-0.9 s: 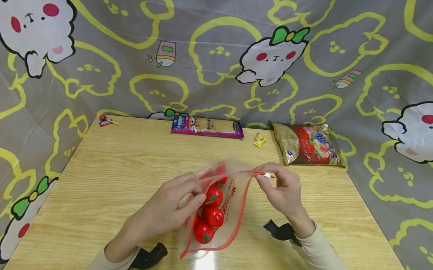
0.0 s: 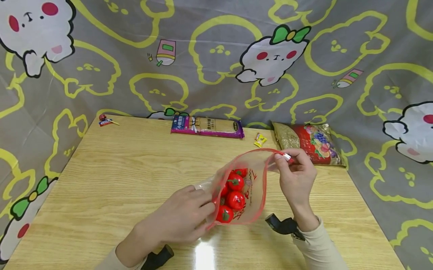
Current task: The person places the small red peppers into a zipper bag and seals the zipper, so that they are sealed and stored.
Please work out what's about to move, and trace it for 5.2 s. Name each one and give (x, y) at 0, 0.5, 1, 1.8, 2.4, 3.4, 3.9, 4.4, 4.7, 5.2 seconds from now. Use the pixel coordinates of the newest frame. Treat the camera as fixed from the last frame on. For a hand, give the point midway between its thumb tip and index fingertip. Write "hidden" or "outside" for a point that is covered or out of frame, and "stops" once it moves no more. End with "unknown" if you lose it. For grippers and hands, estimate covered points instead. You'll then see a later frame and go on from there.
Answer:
clear Toy Story zipper bag of red peppers: (238, 191) (223, 176) (213, 184) (214, 184) (215, 184) (221, 193) (221, 191) (220, 190) (219, 188) (218, 185)
left hand: (218, 216) (183, 165) (179, 152) (170, 150) (169, 149) (286, 161) (273, 155) (273, 157) (268, 156) (248, 152)
right hand: (284, 154) (293, 152) (273, 153) (279, 158) (288, 158) (287, 158) (288, 156) (280, 157) stops

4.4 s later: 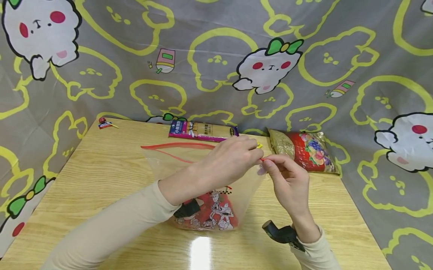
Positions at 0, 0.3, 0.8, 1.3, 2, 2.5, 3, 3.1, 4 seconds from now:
clear Toy Story zipper bag of red peppers: (212, 193) (212, 191) (210, 187) (210, 186) (209, 187) (210, 187) (209, 187) (209, 187) (206, 201)
left hand: (263, 162) (259, 160) (240, 156) (216, 151) (186, 148) (167, 145) (164, 149) (165, 151) (176, 176)
right hand: (271, 162) (271, 162) (273, 161) (273, 159) (274, 156) (276, 156) (277, 155) (275, 152) (234, 175)

